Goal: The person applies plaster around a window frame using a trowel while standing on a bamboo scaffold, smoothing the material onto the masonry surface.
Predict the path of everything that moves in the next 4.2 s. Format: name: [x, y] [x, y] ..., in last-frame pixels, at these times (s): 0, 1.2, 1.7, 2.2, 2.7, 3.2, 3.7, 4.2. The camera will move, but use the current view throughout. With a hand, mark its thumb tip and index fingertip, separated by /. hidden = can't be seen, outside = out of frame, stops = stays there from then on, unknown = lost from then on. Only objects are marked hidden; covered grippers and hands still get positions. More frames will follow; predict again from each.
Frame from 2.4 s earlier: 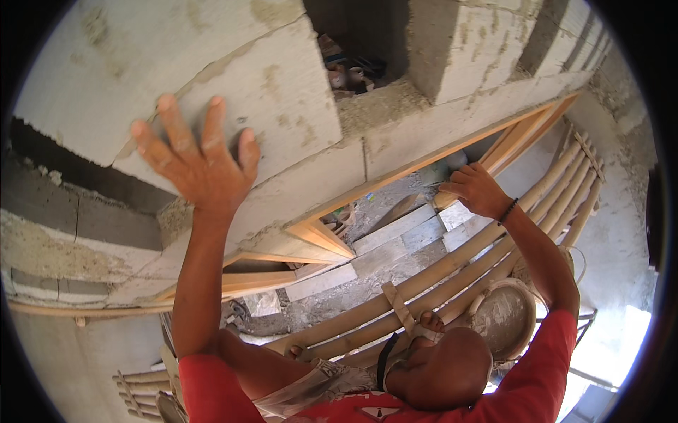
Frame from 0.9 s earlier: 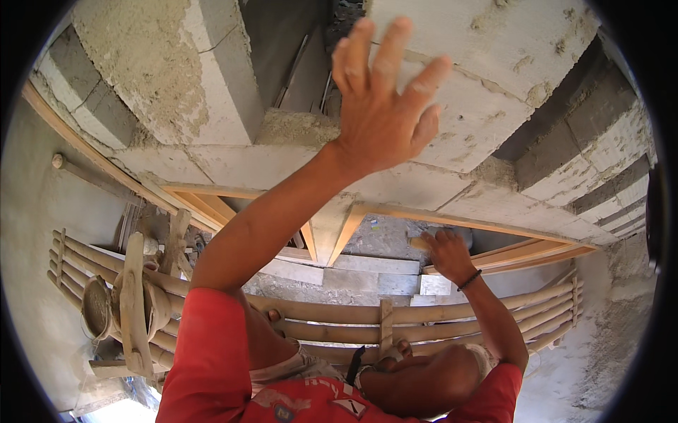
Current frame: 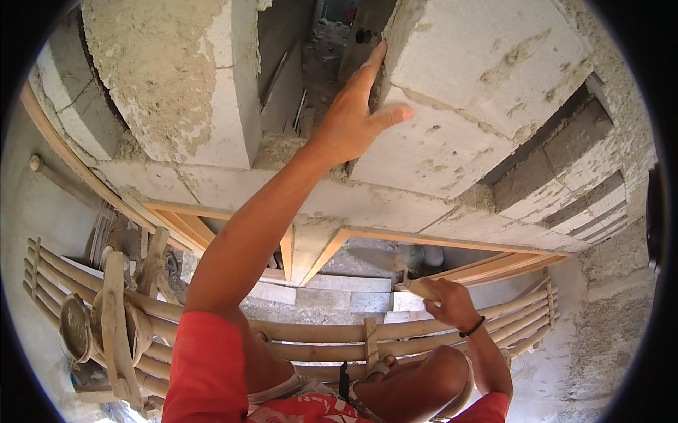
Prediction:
steel trowel with wooden handle: [392, 265] [532, 152] [407, 244] [545, 381] [524, 393] [507, 391] outside outside
left hand: [411, 116]/[374, 48] [402, 113]/[371, 53] [390, 113]/[360, 55] [366, 86]/[338, 55] [335, 69]/[316, 48] [305, 92]/[288, 81] [311, 109]/[276, 111] [312, 112]/[294, 117]
right hand: [424, 303]/[423, 281] [518, 239]/[533, 211] [430, 295]/[441, 270] [515, 396]/[512, 396] [498, 401]/[493, 403] [480, 410]/[477, 410] outside outside

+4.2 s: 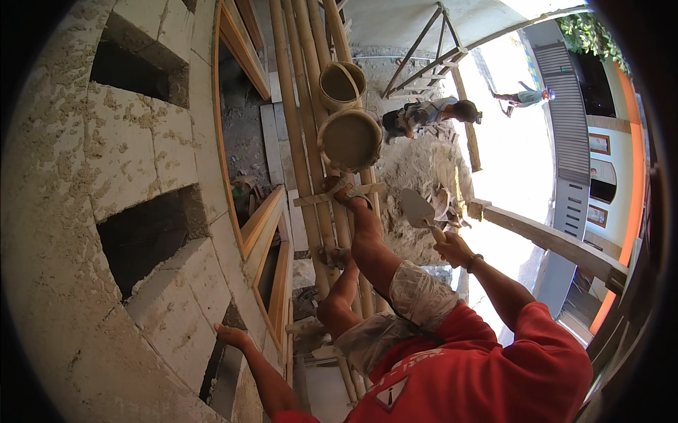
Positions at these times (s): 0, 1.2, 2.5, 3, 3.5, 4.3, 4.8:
steel trowel with wooden handle: [423, 216] [425, 247] [434, 217] [432, 167] [391, 88] [392, 119] [477, 168]
wide bucket full of mortar: [350, 141] [350, 141] [350, 141] [350, 141] [350, 141] [362, 153] [428, 185]
right hand: [432, 247]/[436, 247] [433, 276]/[436, 277] [446, 253]/[449, 250] [440, 204]/[440, 206] [383, 112]/[383, 117] [384, 153]/[383, 151] [453, 186]/[452, 186]

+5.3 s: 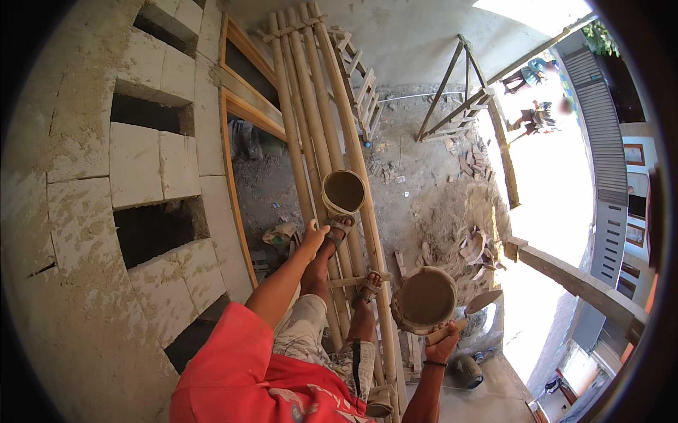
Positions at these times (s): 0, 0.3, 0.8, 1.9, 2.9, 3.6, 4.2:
steel trowel with wooden handle: [471, 308] [459, 312] [467, 316] [479, 347] [441, 188] [439, 144] [438, 140]
wide bucket full of mortar: [426, 299] [404, 292] [404, 292] [424, 315] [388, 171] [387, 166] [383, 159]
small pale bucket with handle: [343, 192] [345, 190] [336, 193] [272, 156] [280, 57] [280, 53] [275, 59]
left hand: [329, 226]/[313, 219] [342, 191]/[330, 197] [328, 197]/[326, 203] [246, 146]/[246, 151] [272, 56]/[270, 58] [278, 45]/[276, 49] [214, 131]/[206, 112]
right hand: [452, 322]/[450, 322] [440, 329]/[439, 328] [445, 331]/[442, 330] [463, 346]/[456, 350] [435, 182]/[435, 185] [425, 158]/[421, 163] [428, 156]/[424, 162]

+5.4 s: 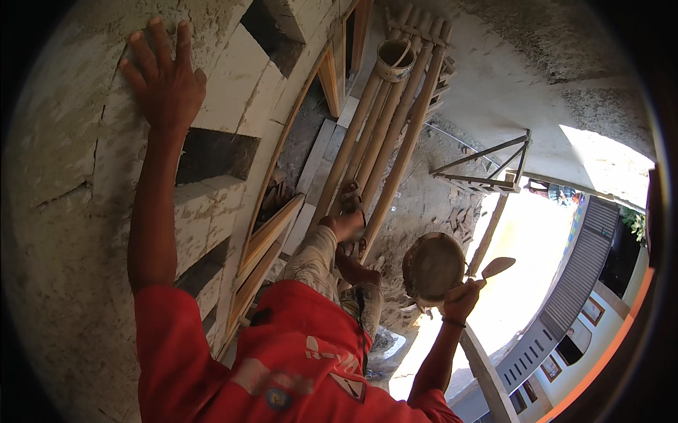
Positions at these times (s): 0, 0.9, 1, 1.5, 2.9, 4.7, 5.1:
steel trowel with wooden handle: [489, 272] [398, 81] [382, 74] hidden hidden [299, 313] [306, 315]
wide bucket full of mortar: [433, 268] [366, 131] [358, 127] [352, 130] [313, 222] [304, 292] [298, 288]
right hand: [452, 286]/[466, 281] [389, 101]/[389, 106] [375, 97]/[379, 102] [341, 102]/[345, 105] [297, 220]/[300, 212] [315, 309]/[311, 303] [318, 306]/[312, 302]

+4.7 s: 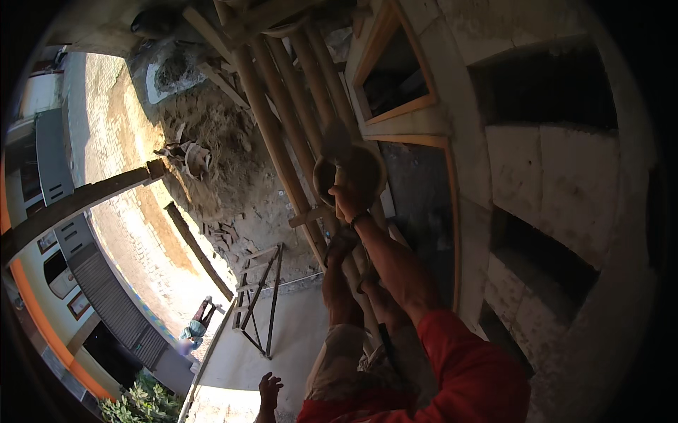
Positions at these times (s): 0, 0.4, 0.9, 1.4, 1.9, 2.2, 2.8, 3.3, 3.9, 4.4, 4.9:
steel trowel with wooden handle: [337, 150] [324, 153] [431, 247] [420, 268] [404, 236] [413, 197] [403, 214] [390, 201] [366, 226] [367, 211] [361, 204]
left hand: [276, 380]/[273, 373] [284, 371]/[280, 363] [299, 363]/[297, 356] [305, 358]/[299, 349] [348, 325]/[344, 310] [313, 258]/[309, 247] [317, 189]/[319, 185] [319, 187]/[318, 187] [359, 184]/[354, 184] [373, 180]/[368, 182] [380, 173]/[376, 172]
right hand: [328, 190]/[335, 181] [328, 194]/[334, 180] [428, 270]/[430, 266] [424, 290]/[424, 284] [419, 258]/[424, 245] [422, 209]/[422, 197] [419, 217]/[411, 207] [409, 197]/[406, 187] [386, 228]/[386, 218] [389, 213]/[391, 209] [362, 205]/[365, 208]

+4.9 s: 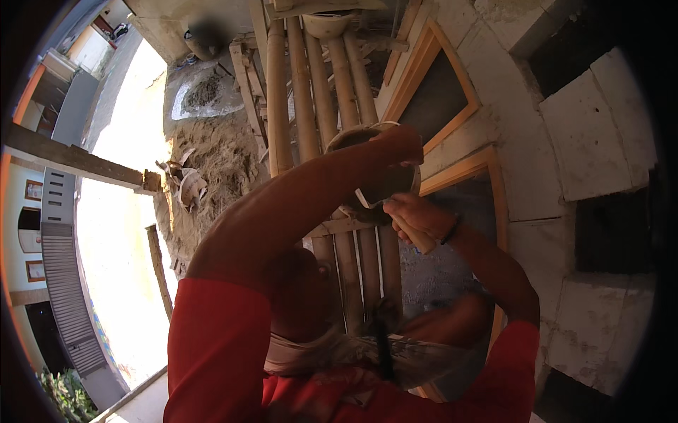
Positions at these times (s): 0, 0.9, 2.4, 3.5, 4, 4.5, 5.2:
steel trowel with wooden handle: [383, 203] [412, 167] [375, 180] [438, 186] [386, 188] [406, 183] [575, 147]
left hand: [415, 162]/[409, 164] [300, 211]/[277, 201] [294, 216]/[276, 204] [296, 216]/[280, 204] [292, 216]/[276, 203] [294, 216]/[279, 205] [290, 218]/[273, 205]
right hand: [385, 204]/[388, 215] [426, 186]/[428, 185] [395, 206]/[400, 206] [462, 198]/[464, 187] [412, 210]/[417, 197] [433, 210]/[440, 198] [577, 184]/[577, 185]

